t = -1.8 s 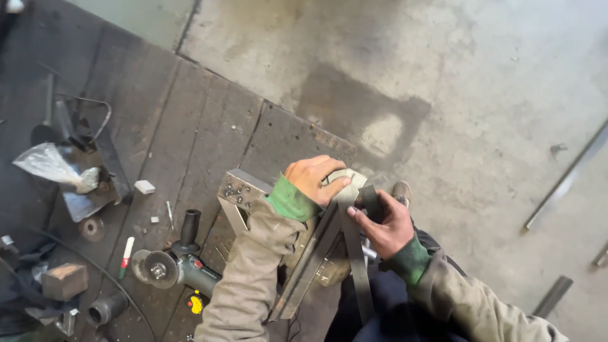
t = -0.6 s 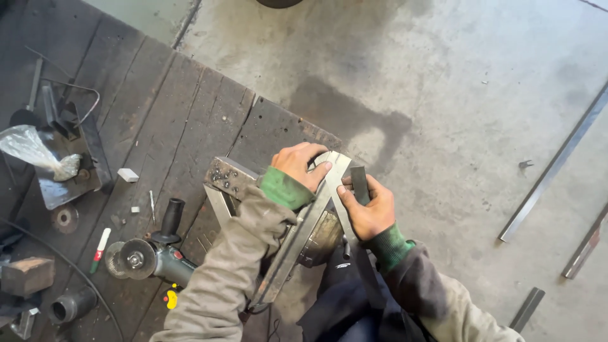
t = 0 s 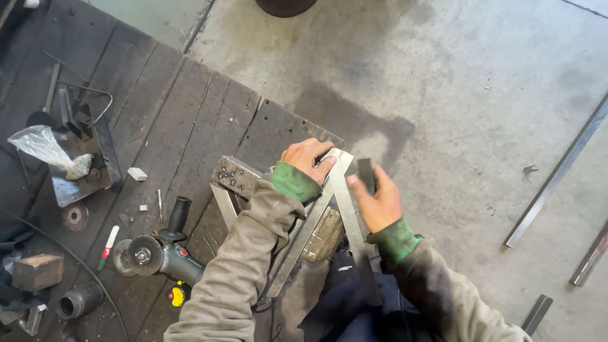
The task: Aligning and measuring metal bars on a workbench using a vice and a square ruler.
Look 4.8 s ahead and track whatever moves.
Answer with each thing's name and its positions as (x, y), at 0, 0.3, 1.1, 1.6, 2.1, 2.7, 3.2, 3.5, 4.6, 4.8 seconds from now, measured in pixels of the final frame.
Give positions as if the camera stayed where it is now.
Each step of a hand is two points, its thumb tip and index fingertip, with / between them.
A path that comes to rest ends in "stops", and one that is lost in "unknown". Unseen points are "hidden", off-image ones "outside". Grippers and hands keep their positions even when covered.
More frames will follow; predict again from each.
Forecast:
steel try square: (351, 223) (353, 227) (351, 235) (351, 243) (348, 242) (346, 239) (345, 238) (346, 240) (346, 236) (349, 234)
small dark flat scribing blade: (367, 176) (352, 159) (343, 167) (348, 163) (337, 168) (366, 219) (336, 170) (337, 179) (341, 181) (368, 226)
left hand: (332, 164)/(334, 149) (334, 164)/(336, 150) (334, 168)/(336, 153) (332, 175)/(335, 162) (331, 174)/(332, 160) (329, 173)/(330, 167) (330, 176)/(329, 172) (329, 175)/(330, 169) (331, 174)/(332, 164) (330, 171)/(331, 160)
right hand: (356, 178)/(353, 180) (352, 165)/(363, 177) (346, 182)/(359, 182) (352, 175)/(363, 182) (338, 176)/(351, 180) (369, 221)/(377, 222) (338, 180)/(353, 180) (340, 195)/(354, 193) (343, 198)/(357, 196) (372, 233)/(378, 226)

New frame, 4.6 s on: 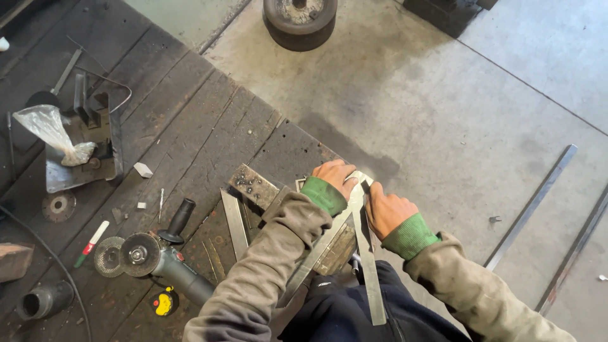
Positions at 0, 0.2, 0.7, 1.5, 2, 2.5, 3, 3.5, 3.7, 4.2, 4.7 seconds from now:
steel try square: (364, 242) (366, 239) (366, 247) (366, 246) (365, 242) (365, 246) (363, 245) (362, 238) (313, 134) (236, 105) (229, 122)
small dark flat scribing blade: (366, 188) (379, 236) (393, 199) (372, 190) (374, 197) (371, 201) (373, 196) (421, 197) (413, 222) (365, 204) hidden
left hand: (356, 181)/(355, 172) (355, 178)/(355, 168) (358, 184)/(359, 174) (358, 180)/(358, 171) (356, 180)/(357, 173) (353, 180)/(354, 172) (353, 180)/(354, 173) (348, 178)/(348, 167) (260, 114)/(256, 107) (194, 123)/(187, 118) (335, 232)/(293, 231)
right hand: (368, 203)/(379, 204) (384, 243)/(389, 237) (389, 210)/(396, 213) (373, 200)/(383, 204) (372, 206)/(382, 211) (369, 205)/(380, 210) (372, 201)/(382, 205) (421, 208)/(427, 214) (409, 230)/(409, 231) (358, 205)/(360, 215) (363, 210)/(363, 218)

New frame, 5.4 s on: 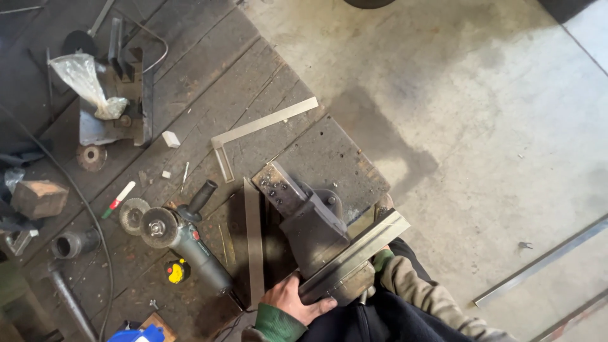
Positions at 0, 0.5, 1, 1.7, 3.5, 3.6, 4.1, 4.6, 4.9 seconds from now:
small dark flat scribing blade: hidden (443, 255) (464, 289) (447, 256) (451, 308) (440, 275) (384, 316) (397, 306) (461, 254)
square steel tube with one mitered end: (351, 256) (347, 263) (350, 267) (350, 265) (352, 257) (348, 258) (350, 258) (343, 258) (307, 268)
vise handle rod: (366, 293) (387, 285) (396, 297) (385, 298) (396, 288) (380, 272) (351, 312) (341, 308) (332, 317)
left hand: (333, 304)/(307, 284) (333, 306)/(300, 293) (331, 323)/(316, 293) (322, 307)/(306, 304) (318, 297)/(302, 298) (317, 296)/(303, 296) (320, 297)/(312, 296) (317, 294)/(306, 292) (282, 315)/(280, 318)
right hand: (387, 228)/(386, 230) (418, 252)/(420, 259) (421, 282)/(442, 301) (407, 251)/(427, 271) (411, 309)/(412, 302) (406, 278)/(417, 277) (373, 333)/(371, 326) (375, 312)/(383, 325) (433, 257)/(441, 271)

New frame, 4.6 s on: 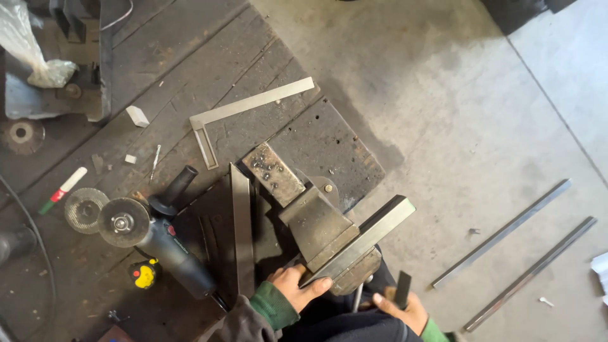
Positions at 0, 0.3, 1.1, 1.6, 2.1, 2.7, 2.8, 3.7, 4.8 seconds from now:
steel try square: (247, 104) (247, 104) (247, 104) (247, 104) (247, 104) (250, 120) (234, 109) (387, 64) (364, 163)
small dark flat scribing blade: (402, 290) (473, 233) (430, 149) (447, 171) (458, 150) (468, 147) (470, 139) (389, 146) (374, 245)
square steel tube with one mitered end: (356, 243) (337, 255) stops
vise handle rod: (358, 296) (358, 307) (387, 299) (398, 293) (407, 286) stops
left hand: (329, 284)/(310, 282) (302, 310)/(296, 313) (432, 287)/(428, 289) (444, 275)/(439, 265) (246, 252)/(230, 251) (216, 152)/(197, 151) (196, 140)/(189, 140) (396, 149)/(375, 146) (376, 242)/(368, 245)
right hand: (380, 297)/(388, 310) (444, 239)/(452, 252) (423, 178)/(443, 178) (451, 157)/(431, 178) (464, 149)/(447, 169) (473, 141)/(453, 162) (477, 138)/(454, 155) (399, 149)/(385, 151) (431, 240)/(395, 213)

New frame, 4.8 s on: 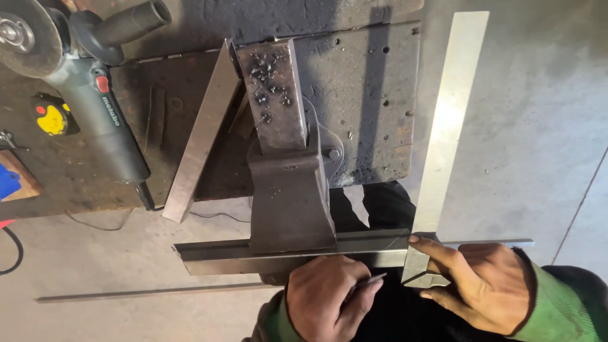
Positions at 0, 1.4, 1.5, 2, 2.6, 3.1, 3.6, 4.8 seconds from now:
steel try square: (443, 143) (396, 144) (396, 144) (411, 152) (435, 139) (421, 145) (443, 145) (440, 141)
small dark flat scribing blade: (371, 281) (378, 272) (379, 272) (384, 274) (372, 289) (379, 277) (376, 312) (389, 269)
left hand: (376, 279)/(364, 276) (394, 279)/(382, 284) (395, 279)/(386, 282) (400, 279)/(391, 278) (372, 289)/(368, 289) (371, 286)/(380, 298) (374, 309)/(373, 304) (380, 275)/(391, 297)
right hand: (428, 290)/(419, 233) (406, 279)/(394, 225) (408, 279)/(396, 225) (413, 282)/(401, 241) (425, 274)/(406, 248) (420, 266)/(405, 245) (431, 267)/(412, 242) (421, 266)/(405, 244)

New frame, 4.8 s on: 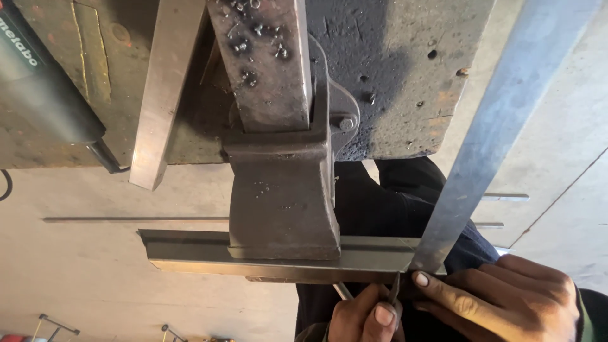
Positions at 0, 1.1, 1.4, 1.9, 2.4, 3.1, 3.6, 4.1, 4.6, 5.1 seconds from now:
steel try square: (485, 147) (480, 147) (480, 147) (470, 140) (473, 176) (524, 214) (529, 217) (533, 218) (536, 238) outside
small dark flat scribing blade: (394, 293) (399, 288) (396, 289) (399, 280) (412, 307) (423, 326) (440, 310) (435, 299) outside outside
left hand: (382, 304)/(392, 322) (394, 303)/(396, 316) (390, 306)/(394, 317) (395, 300)/(405, 314) (402, 326)/outside outside outside/(432, 302) outside/(429, 297) outside outside
right hand: (435, 301)/(419, 275) (430, 301)/(419, 274) (431, 303)/(418, 277) (428, 301)/(413, 264) outside/(443, 315) outside/(485, 340) outside/(493, 339) outside/(497, 337) outside outside

